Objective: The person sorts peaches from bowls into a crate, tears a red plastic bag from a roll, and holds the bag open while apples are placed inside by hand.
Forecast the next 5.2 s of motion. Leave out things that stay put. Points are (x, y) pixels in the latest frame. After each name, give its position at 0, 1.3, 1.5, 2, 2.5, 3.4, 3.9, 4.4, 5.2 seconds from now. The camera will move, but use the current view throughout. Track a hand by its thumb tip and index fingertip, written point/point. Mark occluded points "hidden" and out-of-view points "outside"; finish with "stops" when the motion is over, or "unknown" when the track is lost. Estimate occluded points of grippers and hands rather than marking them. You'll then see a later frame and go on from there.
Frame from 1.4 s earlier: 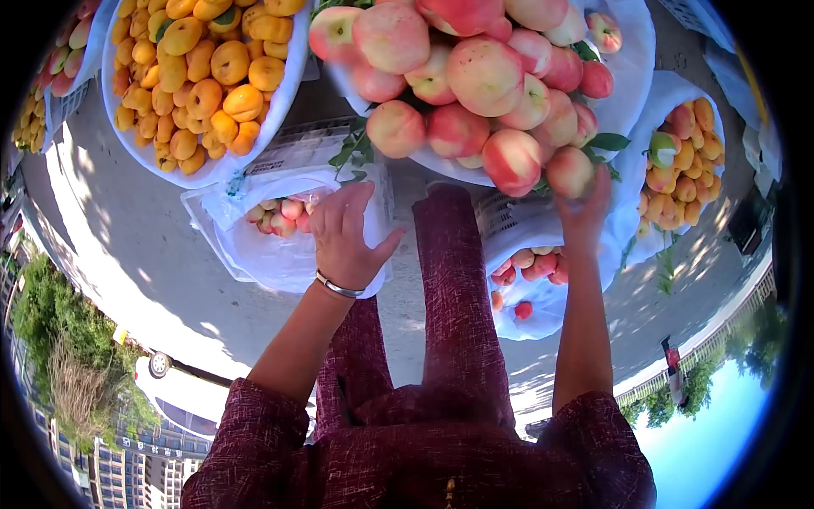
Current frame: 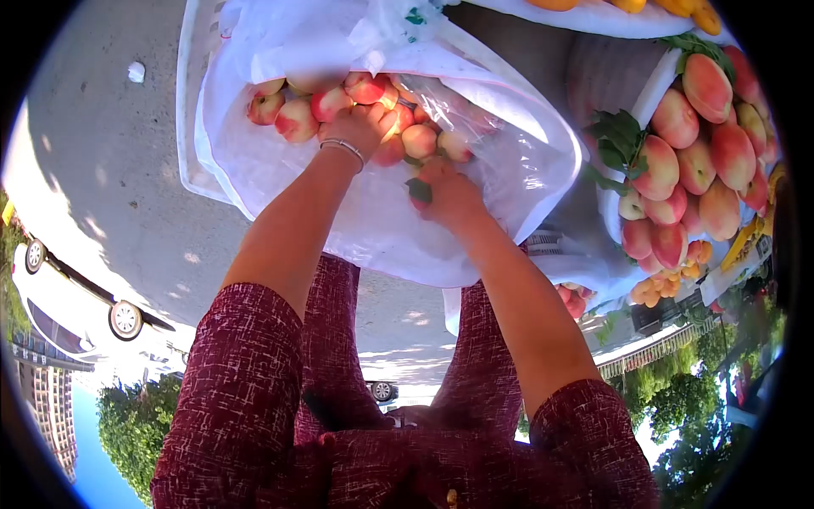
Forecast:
red peach with a leaf: (434, 176) (728, 177) (705, 203) (668, 236) (649, 234) (635, 231) (649, 240) stops
pale yellow peach: (360, 121) (665, 261) (672, 247) (696, 222) (691, 232) (689, 233) (686, 240) (716, 281) (702, 236)
left hand: (370, 133)/(387, 114) (676, 305)/(664, 225) (691, 286)/(667, 213) (711, 249)/(693, 201) (705, 254)/(690, 209) (705, 256)/(689, 211) (702, 263)/(687, 218) (709, 306)/(729, 259) (634, 296)/(634, 262)
right hand: (425, 215)/(428, 174) (757, 236)/(774, 236) (740, 252)/(755, 249) (710, 287)/(726, 280) (688, 275)/(709, 273) (673, 273)/(699, 265) (699, 278)/(718, 265) (712, 280)/(711, 265) (699, 236)/(705, 232)

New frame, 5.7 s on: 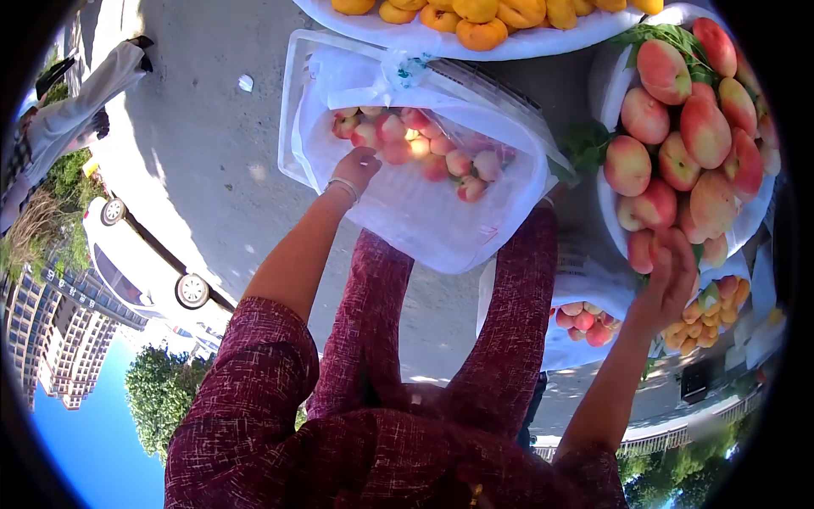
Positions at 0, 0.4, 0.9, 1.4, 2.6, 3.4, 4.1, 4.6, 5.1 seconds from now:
red and yellow peach: hidden (376, 128) (392, 126) (470, 215) (741, 213) hidden hidden hidden hidden
cream and pink peach: hidden (416, 118) (425, 127) (582, 293) (732, 241) hidden hidden hidden hidden
pale pink peach: hidden hidden hidden hidden hidden hidden (367, 132) (366, 141) (619, 245)
pinkish red peach: hidden hidden hidden hidden hidden hidden (394, 145) (397, 155) (675, 303)
left hand: (377, 164)/(370, 152) (396, 137)/(373, 120) (405, 136)/(373, 119) (476, 251)/(464, 181) (737, 223)/(745, 204) (531, 315)/(537, 295) (372, 151)/(358, 122) (372, 146)/(362, 120) (599, 303)/(625, 190)
right hand: (664, 252)/(672, 233) (406, 113)/(420, 113) (418, 123)/(427, 125) (577, 323)/(592, 266) (733, 240)/(728, 243) (661, 311)/(652, 291) (395, 153)/(398, 137) (394, 166)/(408, 141) (652, 328)/(693, 291)

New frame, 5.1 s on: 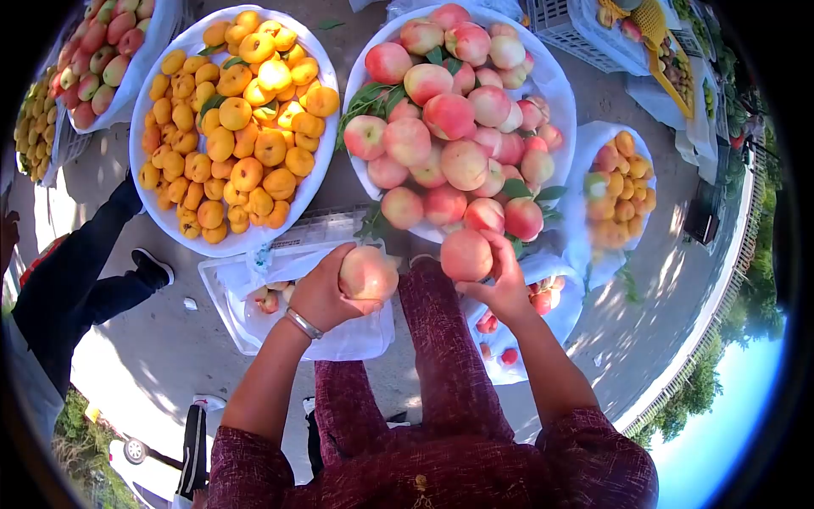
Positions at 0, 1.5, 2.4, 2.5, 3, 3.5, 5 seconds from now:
pale pink peach: (368, 275) (546, 103) hidden hidden hidden hidden hidden
pinkish red peach: (466, 256) (546, 92) hidden hidden hidden hidden hidden
left hand: (378, 309)/(354, 247) (552, 109)/(542, 83) (334, 418)/(331, 400) (305, 428)/(303, 411) (242, 436)/(243, 430) (314, 448)/(304, 431) (559, 410)/(548, 403)
right hand: (458, 286)/(481, 232) (539, 93)/(555, 85) (566, 166)/(571, 148) (542, 222)/(547, 203) (404, 449)/(408, 442) (472, 439)/(471, 432) (662, 403)/(660, 401)

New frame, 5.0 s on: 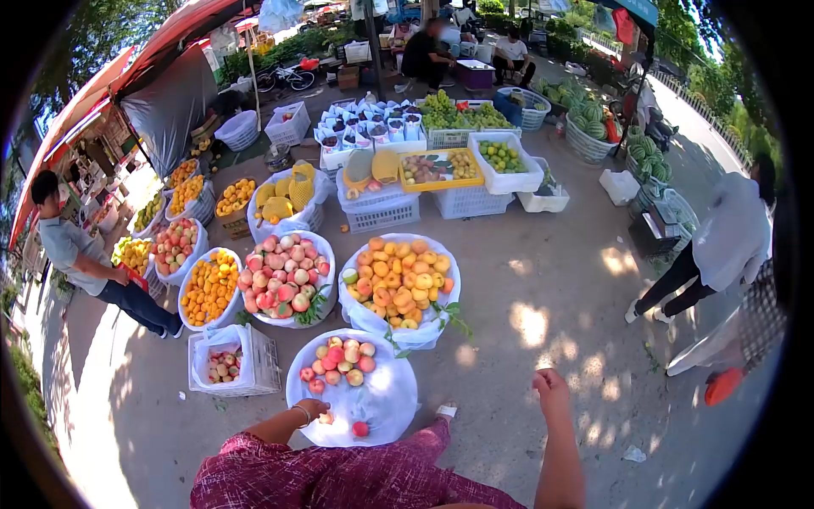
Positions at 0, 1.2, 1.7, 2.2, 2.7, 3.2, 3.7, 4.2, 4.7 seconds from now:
red plastic bag: hidden hidden hidden (628, 33) (625, 32) (627, 33) (626, 37) (618, 64) (607, 97)
red plastic bag: hidden hidden hidden hidden hidden (620, 33) (616, 32) (603, 47) (628, 174)
left hand: (328, 406)/(327, 409) (637, 67)/(643, 65) (635, 58)/(637, 58) (609, 19)/(605, 14) (607, 37)/(604, 37) (621, 28)/(617, 26) (613, 24)/(613, 24) (591, 52)/(590, 51) (647, 169)/(644, 171)
right hand: (539, 374)/(537, 376) (637, 177)/(637, 178) (662, 185)/(663, 189) (626, 60)/(632, 57) (619, 36)/(621, 34) (622, 34)/(625, 37) (621, 47)/(624, 50) (611, 72)/(612, 71) (599, 111)/(598, 115)

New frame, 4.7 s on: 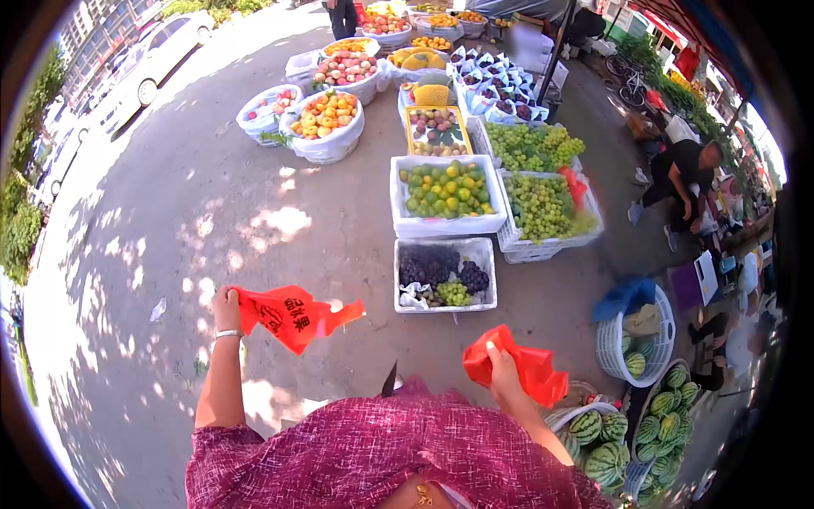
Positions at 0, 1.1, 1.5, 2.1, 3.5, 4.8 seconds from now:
red plastic bag: (515, 366) (263, 103) (262, 87) (255, 41) (270, 44) (329, 7)
red plastic bag: (290, 316) (176, 176) (164, 155) (172, 109) (267, 32) (301, 22)
left hand: (230, 291)/(236, 290) (169, 239)/(168, 245) (166, 139)/(165, 144) (177, 97)/(176, 101) (268, 26)/(268, 26) (304, 18)/(301, 19)
right hand: (490, 345)/(482, 345) (276, 71)/(285, 60) (282, 67)/(291, 59) (273, 26)/(281, 18) (283, 53)/(287, 52) (350, 10)/(358, 9)

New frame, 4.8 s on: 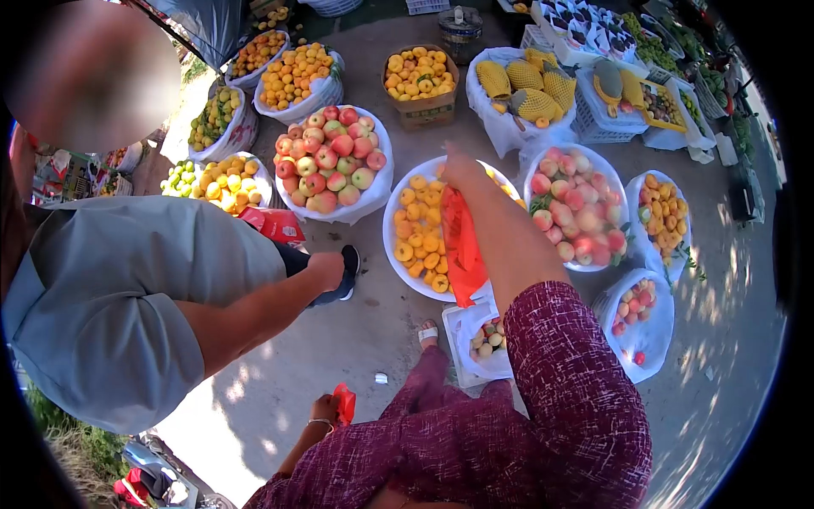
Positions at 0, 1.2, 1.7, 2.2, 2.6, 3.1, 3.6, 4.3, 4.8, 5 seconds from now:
red plastic bag: (462, 248) (492, 390) (503, 363) (517, 365) (529, 395) (520, 371) (476, 340) (508, 325) (437, 357) (424, 332)
red plastic bag: (343, 403) (433, 373) (457, 364) (467, 350) (486, 348) (488, 354) (427, 320) (409, 308) (377, 321) (364, 292)
left hand: (338, 395)/(336, 404) (484, 382)/(492, 370) (478, 354)/(480, 312) (439, 339)/(439, 339) (461, 330)/(456, 331) (455, 347)/(450, 351) (379, 329)/(360, 303) (382, 293)/(392, 291) (343, 303)/(350, 308) (318, 277)/(323, 282)
right hand: (445, 170)/(448, 138) (473, 348)/(467, 349) (487, 312)/(481, 314) (510, 313)/(502, 314) (496, 361)/(492, 354) (529, 324)/(532, 323) (478, 287)/(473, 289) (483, 288)/(483, 276) (411, 318)/(412, 315) (423, 283)/(420, 285)

